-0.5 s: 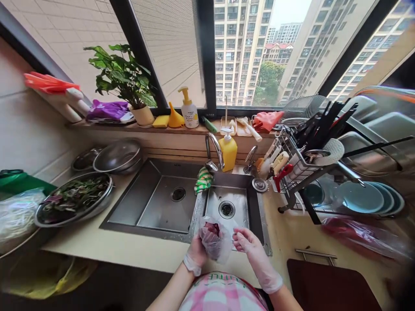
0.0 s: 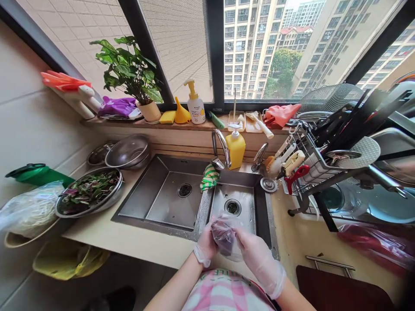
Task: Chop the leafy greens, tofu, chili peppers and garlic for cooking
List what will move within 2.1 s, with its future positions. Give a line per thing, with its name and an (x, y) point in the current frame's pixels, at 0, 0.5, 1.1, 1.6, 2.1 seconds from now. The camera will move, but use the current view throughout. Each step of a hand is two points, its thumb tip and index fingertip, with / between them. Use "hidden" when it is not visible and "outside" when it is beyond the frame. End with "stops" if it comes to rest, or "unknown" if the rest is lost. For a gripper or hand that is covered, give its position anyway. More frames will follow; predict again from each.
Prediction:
clear plastic tofu bag: (225, 237) (238, 235) (278, 258) outside outside

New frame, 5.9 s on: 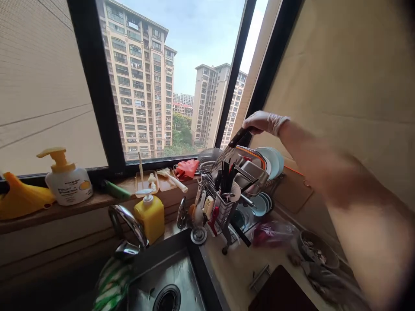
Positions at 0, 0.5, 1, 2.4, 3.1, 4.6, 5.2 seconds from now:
black-handled cleaver: (228, 149) (324, 280) outside outside outside outside outside

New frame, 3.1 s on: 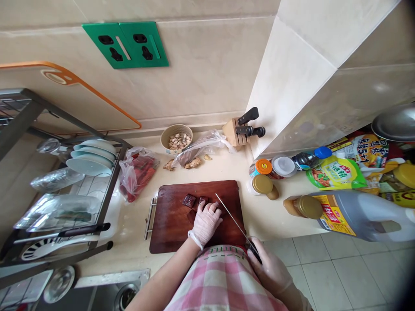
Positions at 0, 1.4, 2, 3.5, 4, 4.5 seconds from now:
black-handled cleaver: (239, 226) (232, 215) (233, 222) (232, 217) (223, 213) (230, 217)
right hand: (250, 250)/(246, 238) (240, 236)/(239, 236) (243, 242)/(240, 239) (242, 237)/(240, 235) (235, 231)/(234, 231) (239, 237)/(238, 236)

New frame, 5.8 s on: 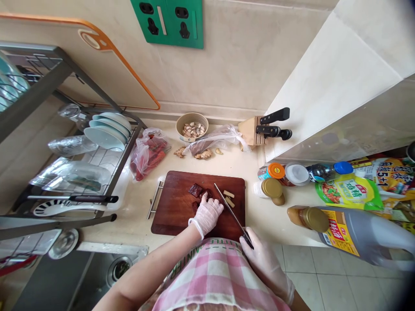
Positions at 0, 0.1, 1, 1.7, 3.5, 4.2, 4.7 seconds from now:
dark brown tofu block: (220, 205) (220, 205) (221, 204) (222, 203) (232, 196) stops
dark brown tofu block: (207, 194) (207, 194) (207, 194) (207, 194) (205, 194) (217, 204) (218, 204)
left hand: (216, 211)/(219, 209) (216, 211)/(219, 208) (216, 211)/(219, 208) (216, 211)/(219, 209) (211, 204)/(212, 192) (212, 207)/(219, 197) (216, 216)/(216, 207)
right hand: (243, 237)/(240, 233) (243, 239)/(242, 234) (243, 233)/(240, 230) (241, 228)/(239, 229) unknown

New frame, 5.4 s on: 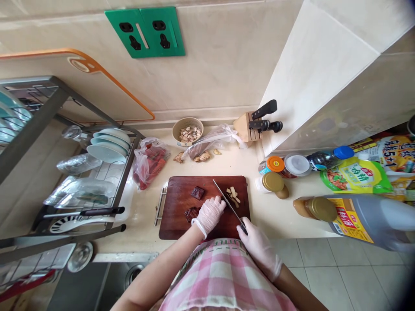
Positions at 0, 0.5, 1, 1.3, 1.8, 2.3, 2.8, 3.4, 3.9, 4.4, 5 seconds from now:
black-handled cleaver: (230, 206) (236, 214) (230, 207) (233, 210) (225, 204) (228, 210) (223, 204) (231, 211) (228, 206) (228, 208) (229, 211)
right hand: (241, 227)/(239, 227) (246, 235)/(244, 234) (239, 226)/(238, 228) (243, 230)/(241, 229) (236, 224)/(235, 225) (240, 229)/(239, 228) (235, 223)/(234, 224) (241, 231)/(240, 232) (239, 225)/(238, 227) (237, 227)/(237, 229) (241, 231)/(240, 234)

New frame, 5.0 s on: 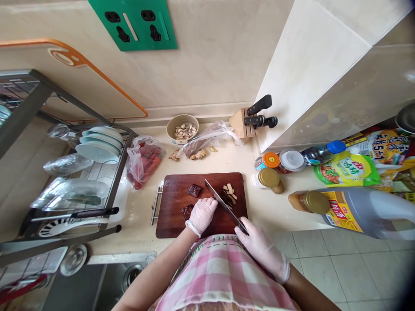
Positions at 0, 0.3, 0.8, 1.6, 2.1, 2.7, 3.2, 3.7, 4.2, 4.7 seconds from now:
black-handled cleaver: (226, 207) (227, 209) (225, 207) (227, 200) (227, 204) (232, 223) (235, 228) (240, 221) (238, 226) (234, 227)
dark brown tofu block: (217, 201) (217, 202) (217, 201) (220, 203) hidden hidden (223, 208) stops
dark brown tofu block: (195, 190) (195, 190) (195, 190) (195, 190) (195, 190) (195, 190) (195, 190) (211, 206) (202, 208) (205, 208)
left hand: (213, 206)/(215, 206) (216, 206)/(213, 207) (217, 206)/(214, 204) (220, 206)/(216, 203) (231, 217)/(235, 201) (228, 203)/(239, 199) (199, 195)/(194, 180) (211, 212)/(209, 195) (216, 221)/(213, 208) (217, 218)/(211, 206)
right hand: (238, 226)/(237, 229) (239, 227)/(239, 230) (238, 226)/(238, 230) (237, 219)/(237, 218) (239, 224)/(238, 219) (247, 242)/(242, 236) (251, 249)/(248, 240) (254, 242)/(251, 233) (250, 249)/(246, 236) (247, 248)/(243, 236)

